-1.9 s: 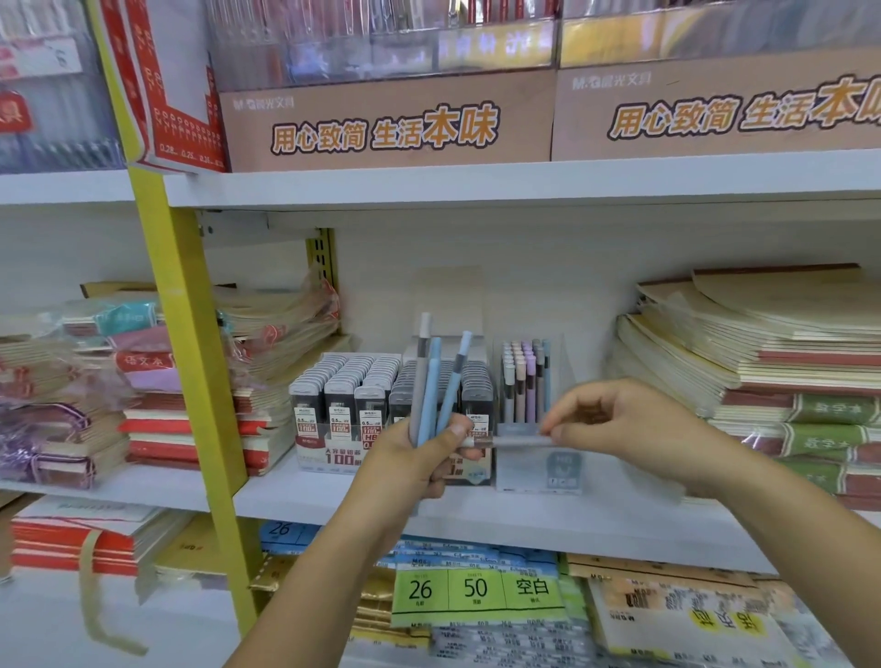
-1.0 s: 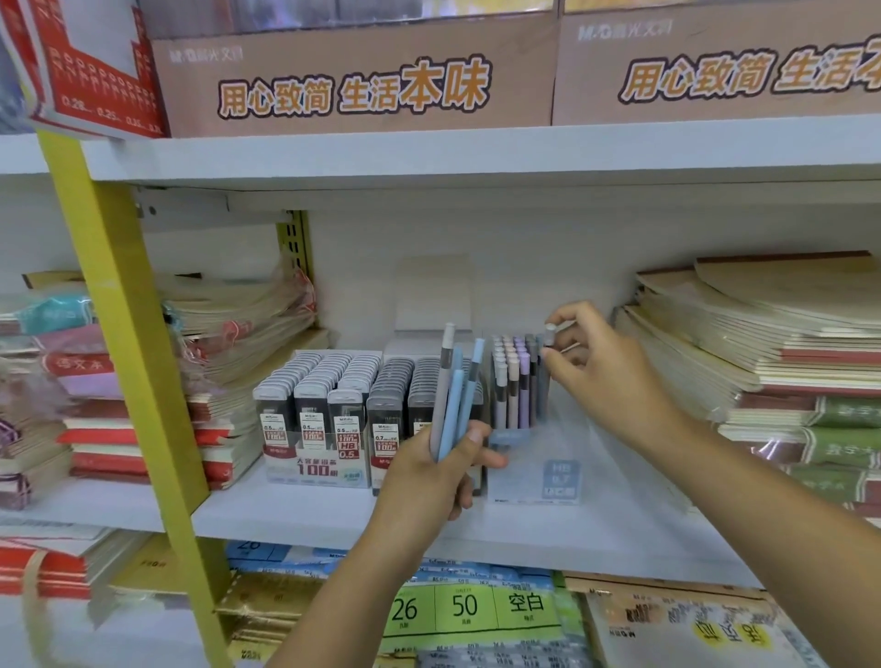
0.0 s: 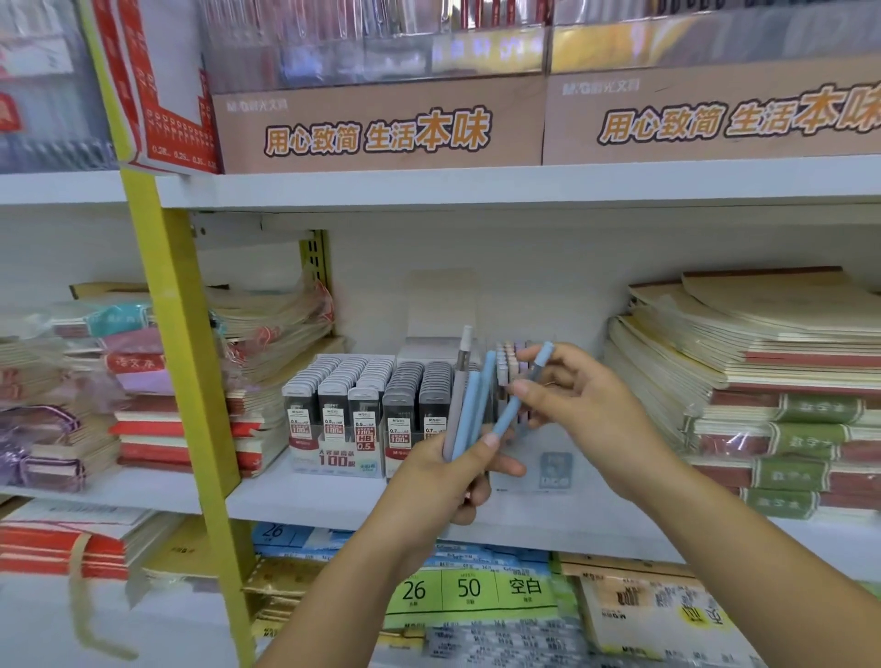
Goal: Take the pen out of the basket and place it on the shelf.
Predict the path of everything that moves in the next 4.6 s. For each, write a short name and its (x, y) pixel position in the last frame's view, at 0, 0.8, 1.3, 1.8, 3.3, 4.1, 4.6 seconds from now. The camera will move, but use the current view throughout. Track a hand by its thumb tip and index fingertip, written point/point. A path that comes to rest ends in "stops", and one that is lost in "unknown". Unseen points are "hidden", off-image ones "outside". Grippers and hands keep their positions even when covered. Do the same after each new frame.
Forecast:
bunch of blue and grey pens: (468, 406) (449, 399) (452, 412) (477, 407) (460, 412) (463, 403) hidden
light blue pen: (520, 393) (546, 379) (540, 387) hidden hidden hidden hidden
light blue pen: (483, 399) hidden hidden (498, 389) (546, 376) (541, 388) hidden
light blue pen: hidden hidden hidden hidden hidden (470, 403) (534, 412)
left hand: (494, 434)/(506, 433) (466, 429)/(478, 432) (465, 426)/(481, 416) (502, 427)/(524, 420) (468, 427)/(490, 426) (474, 421)/(499, 414) (462, 429)/(482, 443)
right hand: (512, 383)/(512, 352) (544, 357)/(538, 346) (539, 360)/(544, 350) (497, 379)/(492, 353) (542, 364)/(544, 346) (539, 357)/(531, 338) (558, 395)/(556, 385)

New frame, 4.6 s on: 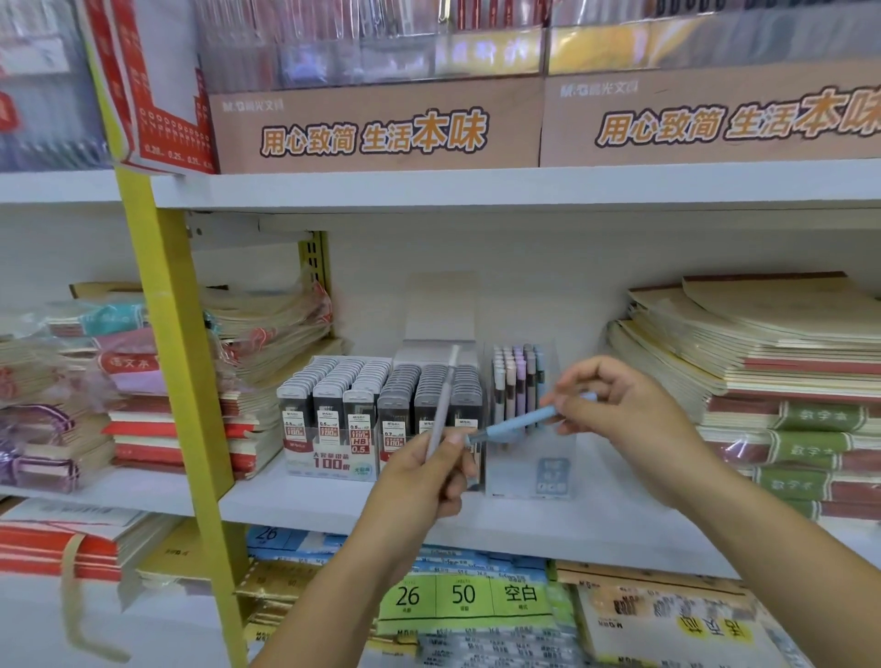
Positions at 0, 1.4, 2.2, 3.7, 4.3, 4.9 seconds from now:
light blue pen: (530, 417) (543, 390) (539, 389) hidden hidden hidden
grey pen: (442, 406) (461, 403) (561, 356) hidden hidden hidden
left hand: (457, 433)/(478, 448) (459, 430)/(469, 434) (510, 432)/(477, 371) outside outside outside
right hand: (555, 400)/(552, 390) (543, 376)/(542, 354) (579, 323)/(587, 301) outside outside outside

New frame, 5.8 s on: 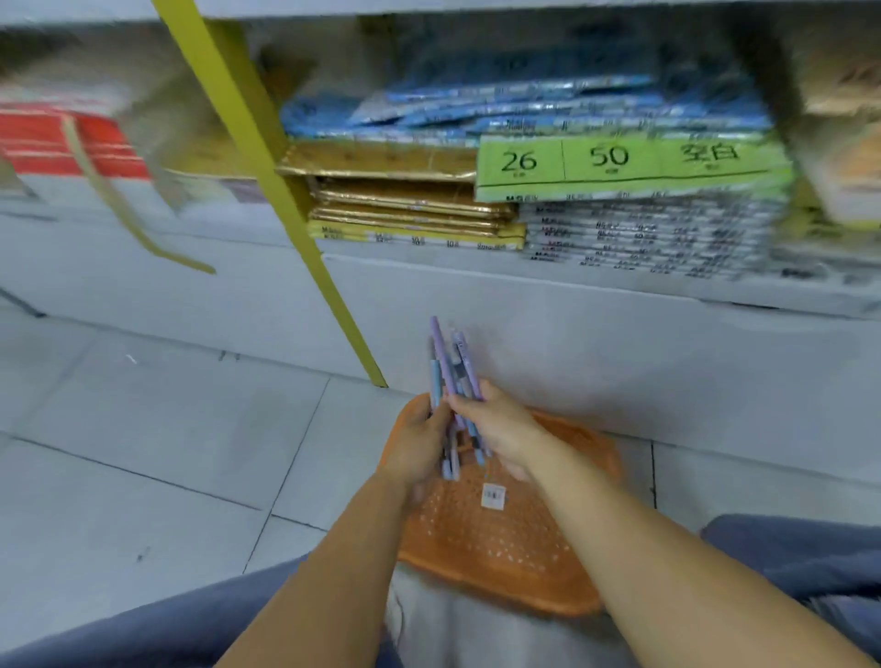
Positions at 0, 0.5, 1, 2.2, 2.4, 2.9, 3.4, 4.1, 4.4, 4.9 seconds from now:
bunch of pastel pens: (454, 399) (505, 236) hidden hidden hidden hidden hidden hidden hidden hidden
purple pen: hidden (565, 183) outside hidden hidden outside outside hidden hidden hidden
left hand: (450, 396)/(469, 391) (530, 225)/(553, 206) outside outside outside outside outside outside outside outside
right hand: (447, 395)/(442, 395) (492, 201)/(470, 164) outside unknown

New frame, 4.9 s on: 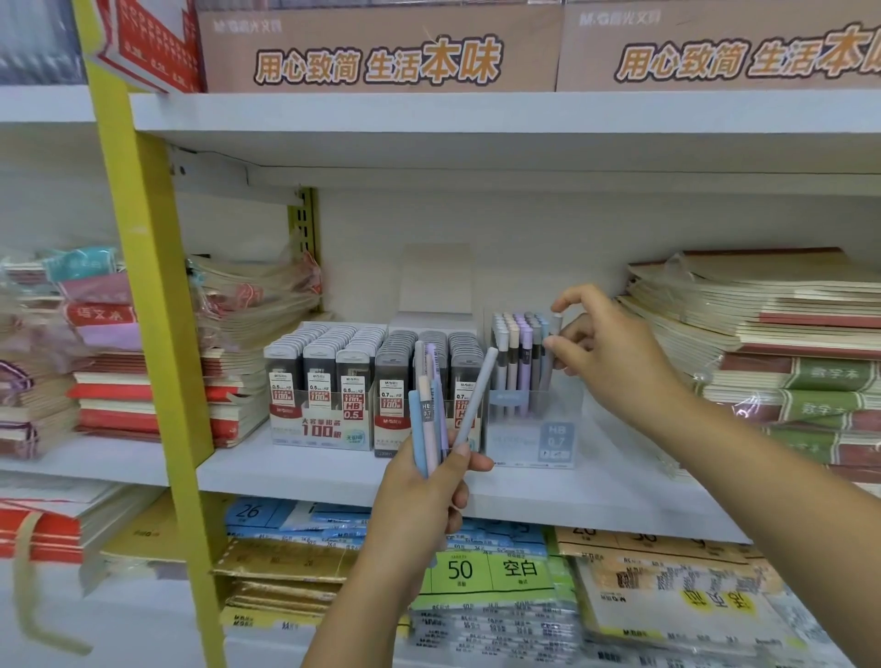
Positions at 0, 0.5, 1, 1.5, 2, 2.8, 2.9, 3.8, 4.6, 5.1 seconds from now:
bunch of pastel pens: (435, 416) (457, 414) (419, 377) (421, 362) (418, 387) (441, 398) (450, 402) (438, 377) (431, 390) (440, 391)
pale grey-blue pen: (474, 399) (516, 397) (508, 436) (551, 356) (519, 365) hidden hidden hidden hidden hidden
purple pen: hidden hidden (439, 335) (434, 327) (433, 358) (467, 378) (481, 386) (569, 351) (535, 361) (527, 369)
pale pink pen: hidden hidden hidden hidden hidden hidden hidden hidden (452, 369) (470, 368)
left hand: (461, 440)/(466, 439) (491, 444)/(492, 431) (458, 415)/(448, 400) (453, 387)/(460, 385) (441, 411)/(445, 407) (470, 429)/(475, 424) (483, 439)/(490, 435) (466, 394)/(471, 395) (450, 399)/(458, 403) (467, 401)/(477, 399)
right hand: (543, 339)/(550, 313) (517, 377)/(518, 342) (528, 436)/(522, 433) (548, 349)/(581, 264) (519, 354)/(517, 306) (496, 350)/(487, 321) (488, 346)/(481, 322) (561, 331)/(602, 247) (524, 358)/(528, 316) (538, 337)/(534, 318)

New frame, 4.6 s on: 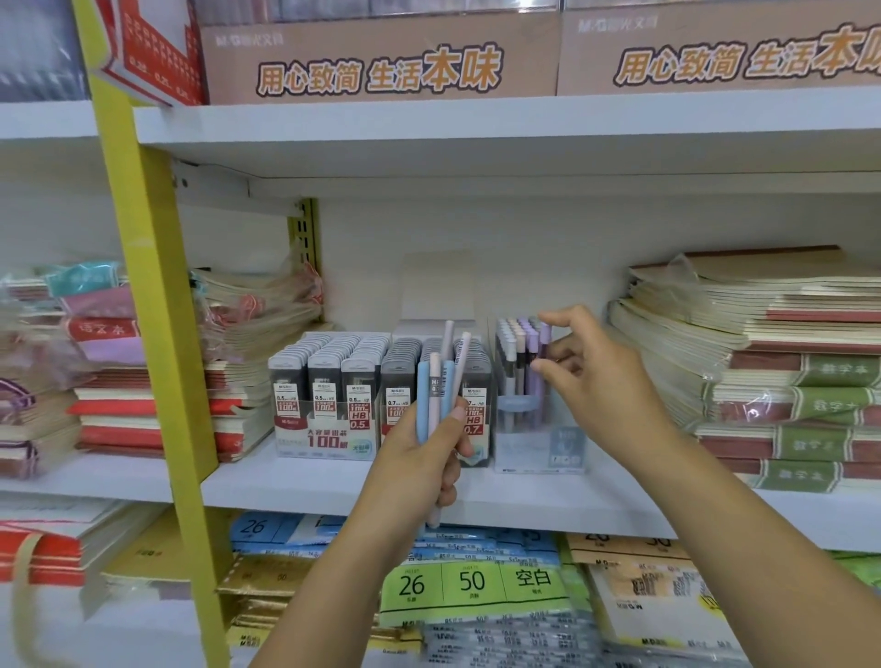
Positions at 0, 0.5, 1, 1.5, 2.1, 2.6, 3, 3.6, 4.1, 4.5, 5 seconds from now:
bunch of pastel pens: (438, 397) (448, 397) (458, 408) (446, 396) (428, 397) (437, 406) (471, 417) (407, 406) (451, 395) (459, 400) (453, 404)
pale pink pen: (458, 375) (477, 373) (543, 381) (509, 431) (543, 360) (523, 374) hidden hidden hidden hidden hidden
grey pen: hidden hidden (482, 374) (462, 359) (441, 364) (455, 373) (507, 380) (507, 407) (614, 337) (564, 360) (556, 372)
left hand: (457, 405)/(466, 409) (476, 406)/(485, 404) (492, 430)/(496, 428) (480, 405)/(487, 410) (446, 405)/(465, 410) (458, 408)/(477, 412) (504, 421)/(515, 421) (469, 401)/(463, 399) (474, 391)/(481, 388) (475, 397)/(487, 391) (474, 399)/(483, 384)
right hand: (531, 362)/(533, 320) (545, 340)/(540, 321) (567, 346)/(560, 337) (502, 433)/(491, 422) (540, 351)/(548, 308) (527, 368)/(522, 330) (506, 366)/(501, 348) (547, 427)/(547, 402) (605, 324)/(638, 246) (558, 347)/(564, 304) (552, 367)/(552, 326)

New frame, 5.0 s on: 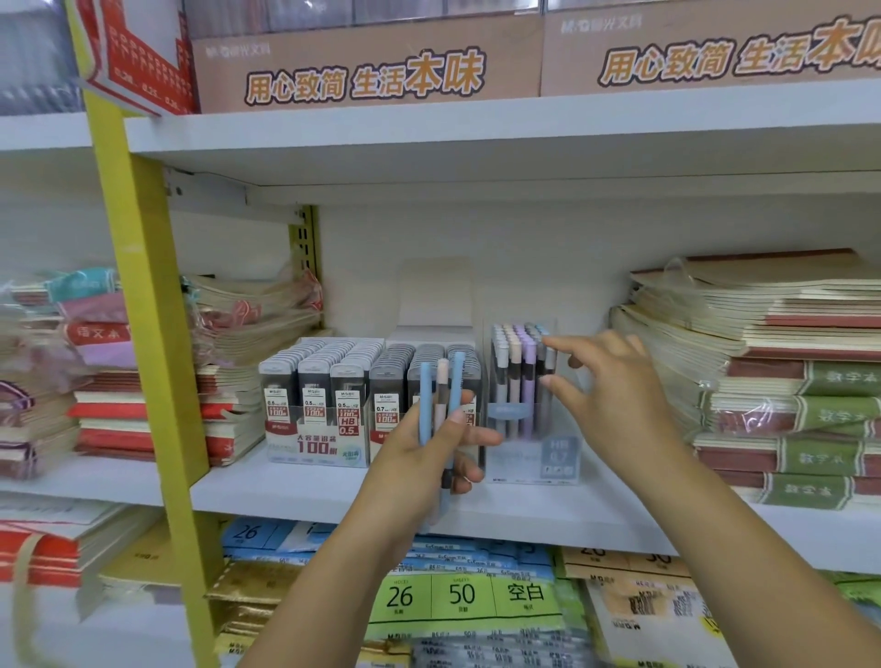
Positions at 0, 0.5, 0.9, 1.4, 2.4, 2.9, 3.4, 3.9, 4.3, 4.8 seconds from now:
bunch of pastel pens: (439, 410) (476, 428) (423, 417) (445, 410) (469, 413) hidden hidden hidden hidden hidden
light blue pen: (456, 390) (528, 408) (522, 452) (589, 315) hidden hidden hidden hidden hidden hidden
pale pink pen: hidden (495, 411) (433, 409) (451, 403) (484, 399) (533, 418) (546, 355) (520, 371) (513, 387) hidden
light blue pen: hidden hidden hidden hidden hidden (437, 445) (423, 432) (428, 433) (431, 431) (511, 408)
left hand: (460, 405)/(471, 390) (512, 434)/(535, 431) (475, 423)/(482, 436) (466, 403)/(482, 415) (487, 411)/(514, 405) (472, 455)/(485, 466) (449, 426)/(462, 432) (452, 429)/(470, 428) (456, 431)/(474, 434) (478, 456)/(493, 449)
right hand: (544, 373)/(544, 332) (519, 390)/(517, 359) (538, 466)/(535, 454) (592, 297)/(614, 235) (552, 345)/(541, 311) (565, 388)/(552, 370) (550, 336)/(558, 309) (512, 352)/(520, 320) (508, 375)/(510, 348) (526, 383)/(518, 380)

